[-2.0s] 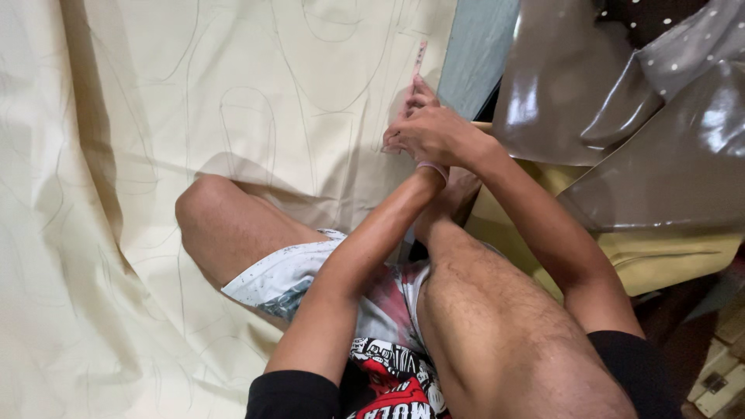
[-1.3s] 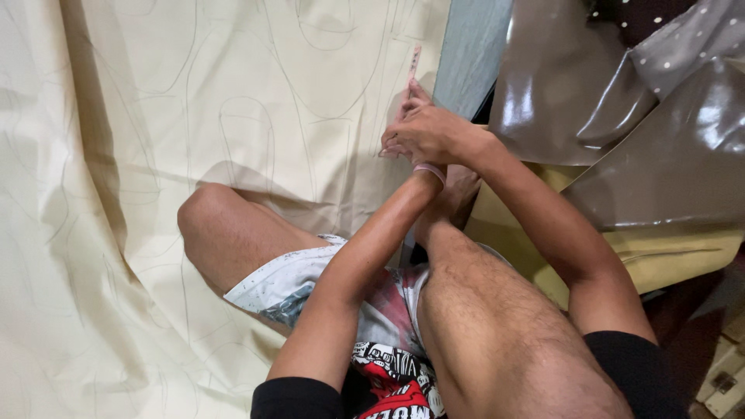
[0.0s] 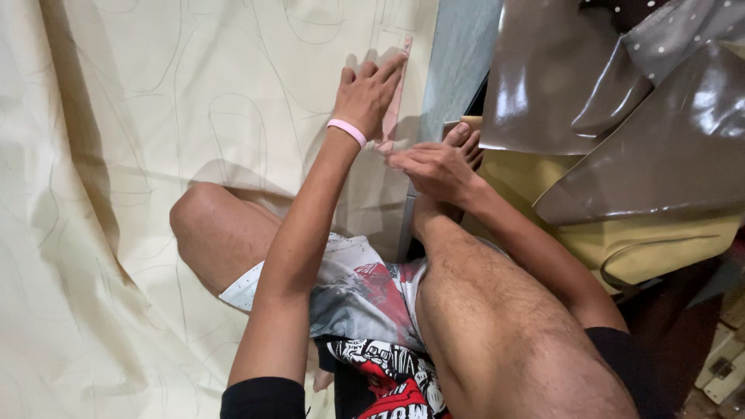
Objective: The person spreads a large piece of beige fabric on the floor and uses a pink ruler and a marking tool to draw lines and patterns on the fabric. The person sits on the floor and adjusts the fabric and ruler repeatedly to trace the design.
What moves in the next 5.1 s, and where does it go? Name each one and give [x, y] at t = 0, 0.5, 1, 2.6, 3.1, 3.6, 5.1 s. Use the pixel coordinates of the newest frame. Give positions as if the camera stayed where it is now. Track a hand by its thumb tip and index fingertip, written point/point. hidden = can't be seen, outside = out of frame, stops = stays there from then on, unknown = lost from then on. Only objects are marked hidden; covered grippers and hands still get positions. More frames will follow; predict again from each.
pink tapered ruler template: [397, 98] [396, 99] [396, 92] [363, 157] [363, 157] [367, 167] [361, 196]
thin marking tool: [388, 152] [395, 152] [415, 61] hidden hidden hidden hidden
left hand: [374, 132]/[399, 63] [376, 128]/[394, 80] [387, 112]/[394, 101] [307, 135]/[280, 115] [314, 132]/[285, 112] [361, 200]/[350, 188] [339, 245]/[345, 181]
right hand: [406, 163]/[398, 161] [410, 164]/[403, 160] [433, 61]/[425, 59] [382, 59]/[387, 38] [393, 57]/[393, 39] [408, 135]/[413, 124] [346, 246]/[366, 198]

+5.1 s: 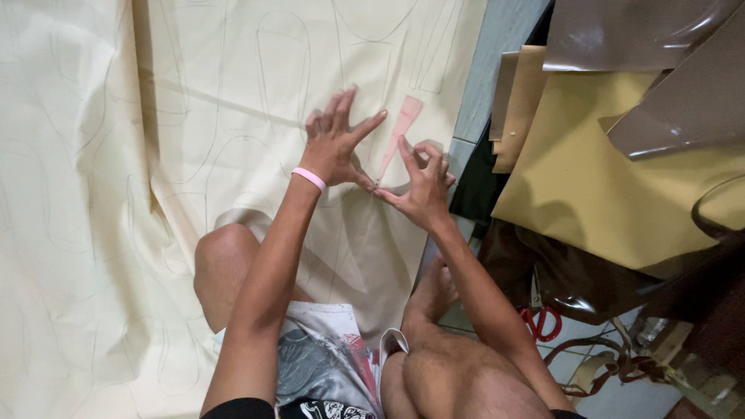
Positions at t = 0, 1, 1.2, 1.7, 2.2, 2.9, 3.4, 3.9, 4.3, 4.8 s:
pink tapered ruler template: [397, 137] [387, 133] [387, 133] [388, 128] [394, 121] [390, 136] [394, 112] [387, 133] stops
thin marking tool: hidden hidden hidden hidden hidden [402, 92] [422, 88] [375, 202] [381, 192] [383, 181]
left hand: [368, 194]/[382, 114] [365, 192]/[386, 116] [366, 192]/[386, 114] [364, 187]/[383, 113] [417, 172]/[416, 145] [375, 174]/[408, 131] [377, 152]/[390, 127] [371, 186]/[388, 121] [369, 187]/[385, 125] [370, 188]/[382, 129]
right hand: [375, 196]/[402, 140] [368, 201]/[393, 140] [370, 201]/[394, 139] [372, 197]/[394, 138] [384, 177]/[375, 164] [414, 93]/[402, 95] [434, 91]/[429, 90] [393, 216]/[380, 211] [396, 203]/[390, 197] [402, 184]/[394, 179]

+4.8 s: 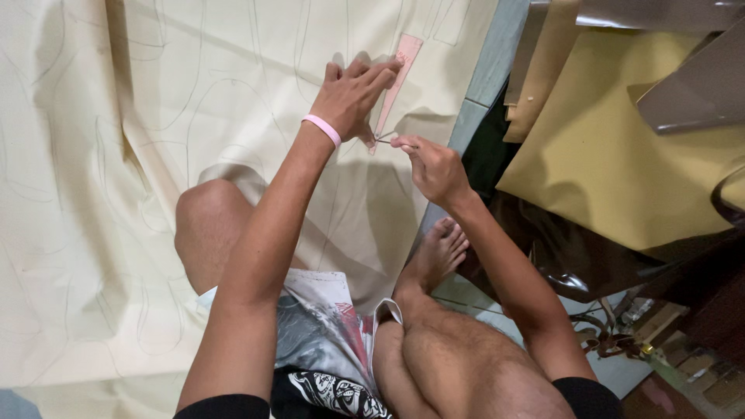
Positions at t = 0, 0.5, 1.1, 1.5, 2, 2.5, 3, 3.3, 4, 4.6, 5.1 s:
pink tapered ruler template: [393, 88] [391, 92] [419, 122] [411, 106] [406, 103] [410, 103] [409, 104] [409, 105] [422, 69] [412, 100] [412, 102]
thin marking tool: [387, 142] [400, 133] hidden hidden hidden hidden hidden hidden hidden hidden hidden
left hand: [370, 150]/[388, 84] [367, 127]/[392, 94] [406, 135]/[407, 91] [379, 149]/[414, 83] [375, 147]/[416, 73] [375, 148]/[411, 83] [375, 147]/[411, 81] [375, 148]/[412, 80] [423, 125]/[424, 78] [413, 143]/[434, 105] [391, 143]/[432, 98]
right hand: [406, 147]/[399, 141] [422, 139]/[413, 133] [427, 171]/[441, 143] [395, 170]/[414, 126] [393, 165]/[410, 126] [395, 167]/[409, 130] [396, 166]/[408, 131] [395, 166]/[407, 130] [413, 149]/[427, 123] [394, 152]/[385, 145] [440, 76]/[429, 76]

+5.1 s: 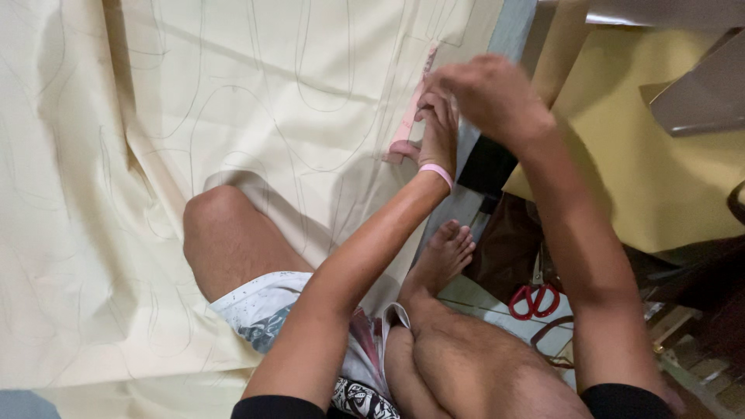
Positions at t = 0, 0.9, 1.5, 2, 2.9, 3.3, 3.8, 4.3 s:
pink tapered ruler template: [413, 105] [410, 108] [410, 110] [413, 108] [413, 105] [392, 123] [435, 116] [429, 114]
thin marking tool: hidden hidden [412, 166] [437, 72] [440, 62] [471, 51] hidden hidden
left hand: [393, 147]/[434, 100] [384, 128]/[416, 76] [380, 120]/[414, 84] [395, 118]/[412, 104] [397, 118]/[415, 104] [386, 108]/[399, 97] [431, 127]/[422, 101] [403, 157]/[428, 93]
right hand: [441, 80]/[430, 79] [431, 140]/[420, 132] [429, 173]/[423, 169] [457, 72]/[450, 70] [462, 57]/[453, 57] [504, 51]/[489, 53] [461, 138]/[468, 124] [410, 179]/[434, 122]

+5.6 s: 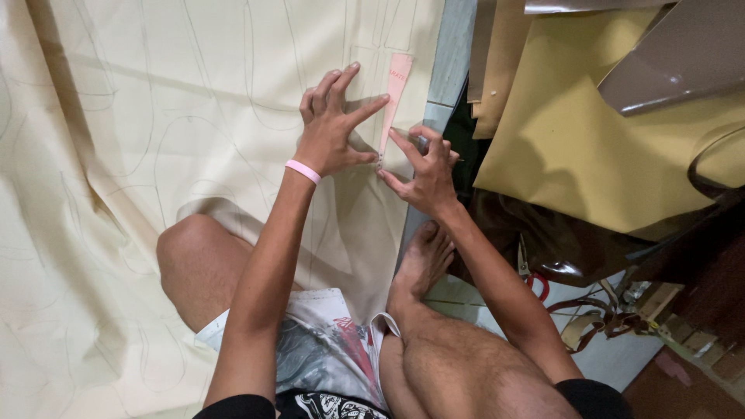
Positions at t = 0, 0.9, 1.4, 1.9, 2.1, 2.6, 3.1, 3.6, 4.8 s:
pink tapered ruler template: [391, 107] [396, 94] [394, 103] [394, 94] [397, 79] [390, 109] [390, 112] [390, 111] hidden
thin marking tool: hidden hidden hidden [407, 52] [425, 57] [379, 190] [388, 180] [391, 164] [423, 162]
left hand: [374, 168]/[388, 103] [382, 155]/[405, 112] [378, 157]/[404, 114] [426, 113]/[419, 93] [390, 126]/[400, 99] [375, 162]/[391, 96] [373, 166]/[388, 100] [375, 166]/[386, 103] [349, 79]/[350, 75]
right hand: [381, 179]/[391, 133] [384, 154]/[376, 147] [395, 147]/[383, 141] [426, 55]/[420, 52] [441, 53]/[437, 54] [393, 203]/[385, 198] [406, 190]/[399, 185] [411, 169]/[403, 165] [445, 169]/[438, 168]

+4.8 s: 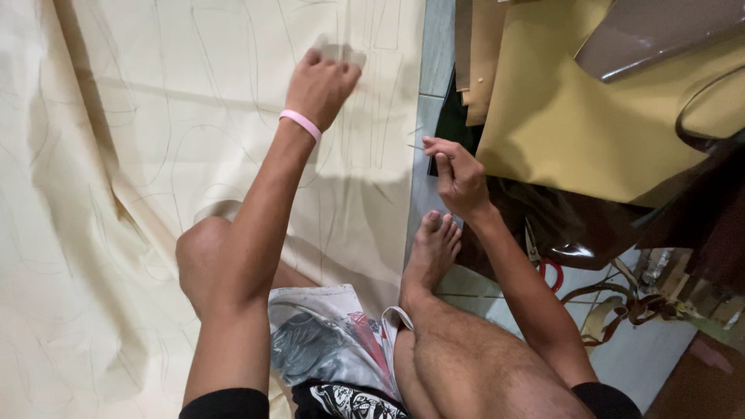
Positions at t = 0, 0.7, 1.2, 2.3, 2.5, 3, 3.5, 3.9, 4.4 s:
pink tapered ruler template: hidden [398, 119] [404, 117] [408, 85] [408, 104] [407, 104] [405, 108] [406, 98] [404, 118]
thin marking tool: [419, 148] hidden hidden hidden [431, 96] [424, 73] [418, 48] [422, 58] [400, 173]
left hand: [345, 83]/[346, 80] [381, 165]/[396, 100] [385, 162]/[401, 96] [402, 127]/[406, 95] [415, 137]/[418, 110] [431, 134]/[409, 138] [428, 115]/[420, 99] [393, 126]/[406, 88] [387, 157]/[402, 89]
right hand: [440, 153]/[434, 153] [398, 187]/[411, 142] [399, 176]/[409, 138] [416, 155]/[434, 117] [443, 109]/[437, 100] [398, 168]/[392, 159] [432, 45]/[429, 44] [434, 62]/[431, 60] [423, 181]/[411, 175]

